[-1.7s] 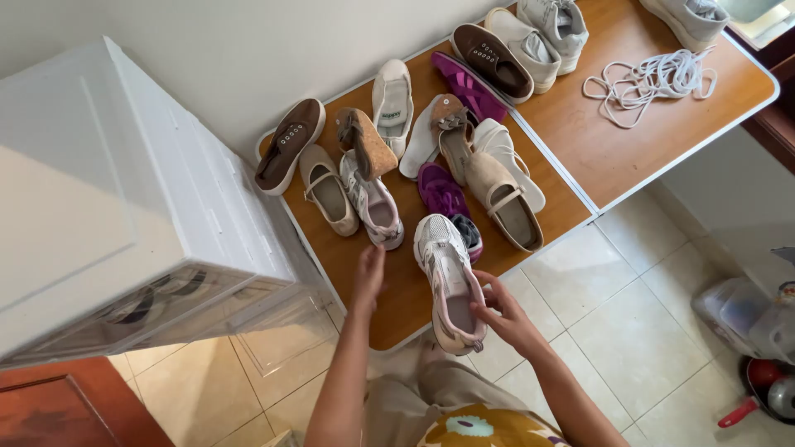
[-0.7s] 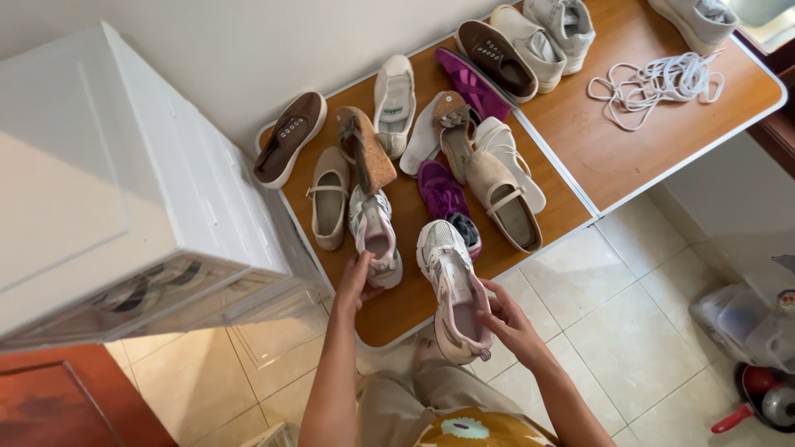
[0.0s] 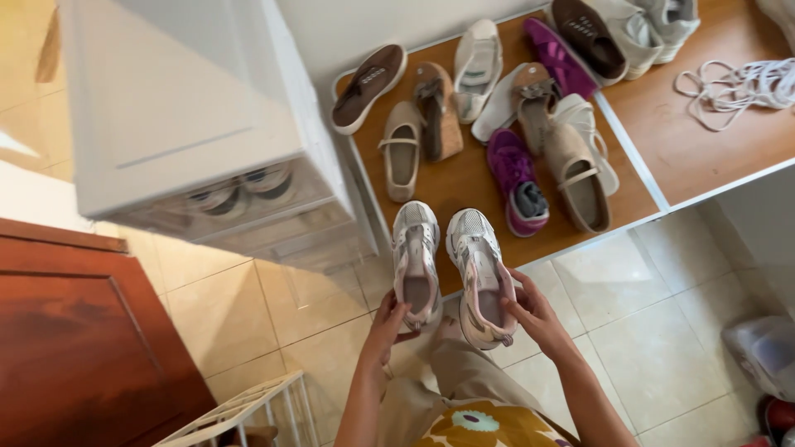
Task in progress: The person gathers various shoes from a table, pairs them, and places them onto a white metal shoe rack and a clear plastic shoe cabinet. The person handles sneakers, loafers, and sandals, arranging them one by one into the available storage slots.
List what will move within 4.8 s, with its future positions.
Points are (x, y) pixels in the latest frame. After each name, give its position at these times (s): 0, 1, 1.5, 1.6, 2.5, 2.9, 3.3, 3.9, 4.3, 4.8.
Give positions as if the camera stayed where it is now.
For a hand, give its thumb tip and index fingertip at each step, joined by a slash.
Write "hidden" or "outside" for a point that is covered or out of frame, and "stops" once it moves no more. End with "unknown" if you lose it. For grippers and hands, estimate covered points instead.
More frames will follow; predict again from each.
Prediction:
white and pink running shoe: (479, 277) (329, 299) (329, 278) (326, 274) (316, 262) (319, 252) (314, 248) (317, 246) (316, 239) (317, 236)
white and pink running shoe: (416, 263) (285, 301) (293, 289) (291, 284) (286, 265) (288, 263) (287, 257) (290, 256) (289, 247) (291, 244)
left hand: (409, 300)/(397, 289) (286, 332)/(282, 322) (292, 316)/(285, 304) (290, 306)/(282, 296) (276, 268)/(274, 270) (303, 285)/(275, 269) (299, 269)/(271, 257) (305, 279)/(294, 275) (301, 274)/(288, 259) (300, 274)/(291, 253)
right hand: (505, 299)/(505, 270) (340, 310)/(347, 291) (337, 285)/(342, 266) (333, 278)/(339, 260) (314, 297)/(329, 255) (321, 273)/(331, 246) (316, 260)/(325, 243) (329, 268)/(330, 253) (320, 267)/(320, 245) (323, 268)/(320, 241)

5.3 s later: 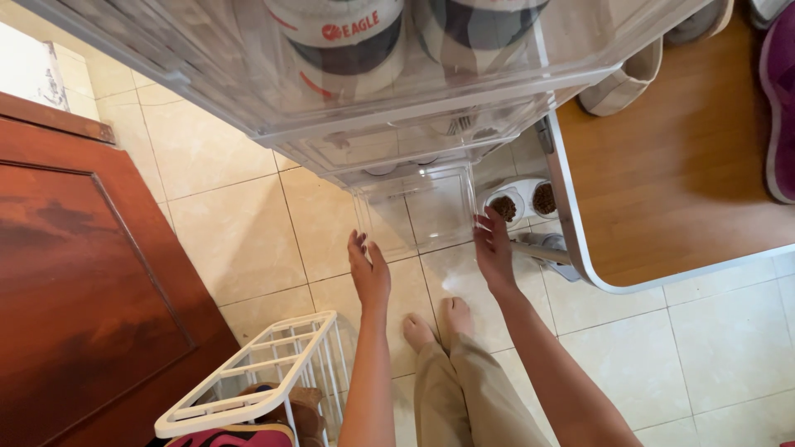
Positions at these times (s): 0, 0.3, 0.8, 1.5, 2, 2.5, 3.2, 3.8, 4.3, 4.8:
clear plastic cabinet door: (416, 214) (422, 222) (416, 185) (414, 173) (414, 166) (414, 166) (414, 166) (414, 166) hidden hidden
left hand: (370, 245)/(354, 232) (332, 245)/(336, 230) (331, 226)/(328, 202) (342, 211)/(329, 185) (412, 329)/(398, 287) outside/(529, 389) outside outside outside outside
right hand: (479, 232)/(487, 207) (510, 224)/(504, 208) (490, 206)/(494, 173) (480, 200)/(483, 161) (523, 299)/(534, 253) outside/(677, 406) outside outside outside outside

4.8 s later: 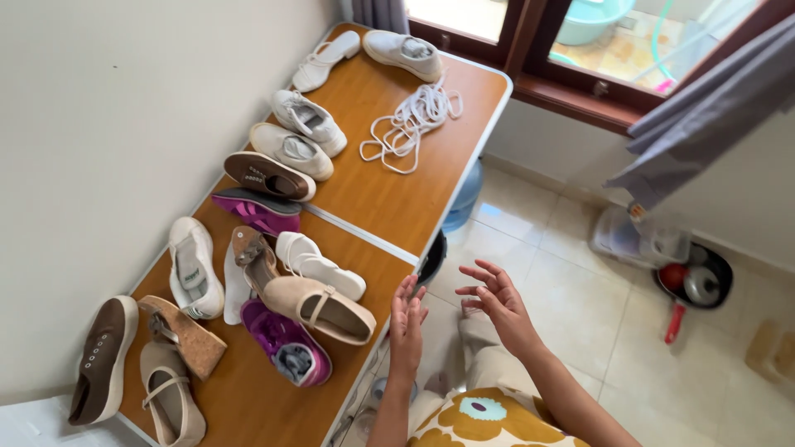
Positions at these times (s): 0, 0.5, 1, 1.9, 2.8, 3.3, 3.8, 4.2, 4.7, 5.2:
white lace-up sneaker: (309, 122) (309, 122) (309, 122) (309, 122) (316, 115) (343, 126) (375, 215) (450, 331) outside outside
left hand: (413, 300)/(411, 279) (403, 216)/(393, 206) (369, 182)/(359, 178) (317, 121)/(301, 120) (329, 109)/(307, 110) (365, 104)/(337, 121) (409, 202)/(381, 224) (495, 318)/(468, 342) (586, 434)/outside outside
right hand: (480, 287)/(474, 264) (464, 176)/(450, 164) (428, 133)/(415, 125) (352, 101)/(346, 96) (340, 107)/(329, 101) (377, 116)/(359, 110) (411, 185)/(385, 191) (487, 296)/(452, 303) (574, 415)/(532, 427) outside

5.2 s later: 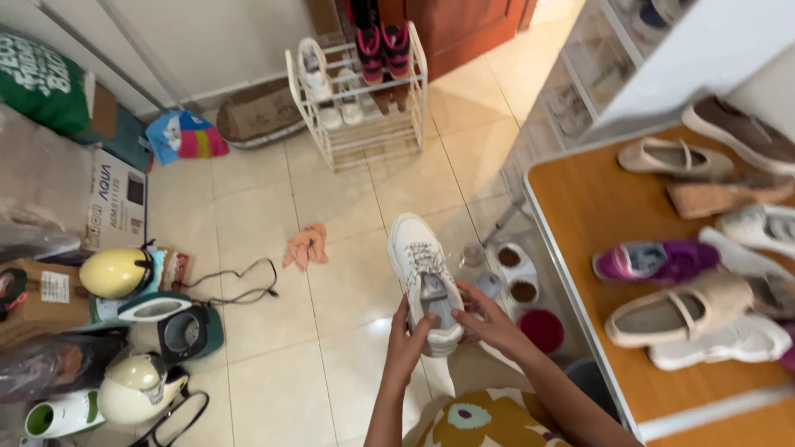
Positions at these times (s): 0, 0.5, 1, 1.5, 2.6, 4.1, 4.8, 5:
white lace-up sneaker: (425, 281) (399, 191) (348, 124) (325, 76) (337, 60) (346, 77) stops
white lace-up sneaker: (314, 70) (314, 70) (314, 70) (314, 70) (313, 79) (317, 95) (317, 95) hidden
left hand: (428, 315)/(419, 290) (405, 214)/(397, 196) (346, 134)/(347, 125) (314, 72)/(317, 65) (303, 64)/(296, 59) outside (416, 18)/(431, 28) (447, 53)/(463, 68)
right hand: (453, 310)/(449, 283) (425, 201)/(420, 187) (361, 126)/(364, 119) (337, 79)/(336, 73) (342, 56)/(345, 47) (344, 1)/outside (431, 56)/(457, 69) (451, 105)/(478, 120)

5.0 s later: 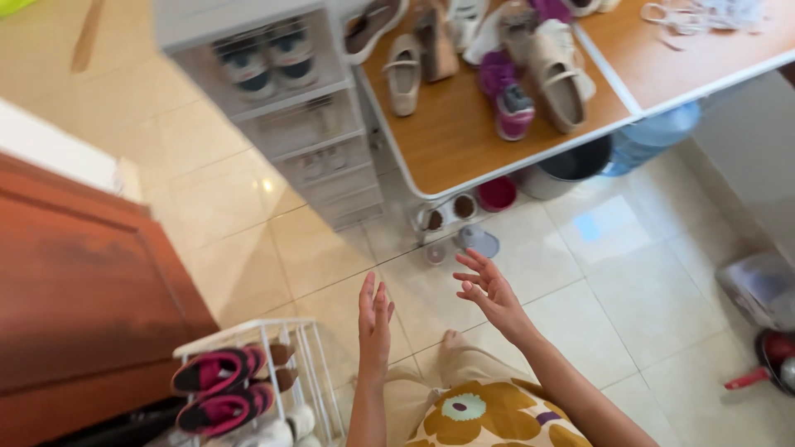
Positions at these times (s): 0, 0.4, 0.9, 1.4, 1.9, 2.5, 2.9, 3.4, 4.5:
left hand: (379, 296)/(371, 275) (500, 245)/(485, 226) (583, 155)/(573, 147) (628, 102)/(620, 99) (703, 43)/(681, 45) outside/(694, 6) outside outside outside
right hand: (466, 283)/(466, 251) (587, 263)/(587, 234) (670, 200)/(675, 183) (704, 148)/(715, 136) outside/(794, 70) outside/(794, 22) outside outside outside

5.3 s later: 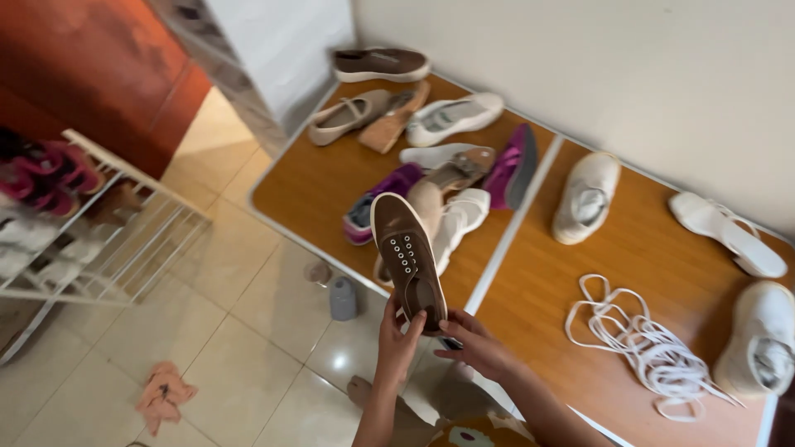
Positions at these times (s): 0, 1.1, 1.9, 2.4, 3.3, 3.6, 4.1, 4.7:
brown canvas sneaker: (409, 261) (197, 331) (149, 243) (151, 196) (235, 172) (258, 163) (306, 151) (323, 129)
left hand: (422, 311)/(404, 282) (155, 390)/(149, 371) (86, 272)/(96, 260) (71, 208)/(92, 197) (143, 159)/(180, 160) (169, 141)/(204, 145) (238, 82)/(259, 108) (337, 57)/(333, 55)
right hand: (443, 323)/(432, 314) (174, 376)/(203, 338) (119, 260)/(134, 247) (111, 208)/(130, 198) (195, 181)/(218, 175) (217, 171)/(249, 170) (257, 142)/(284, 146) (281, 106)/(308, 120)

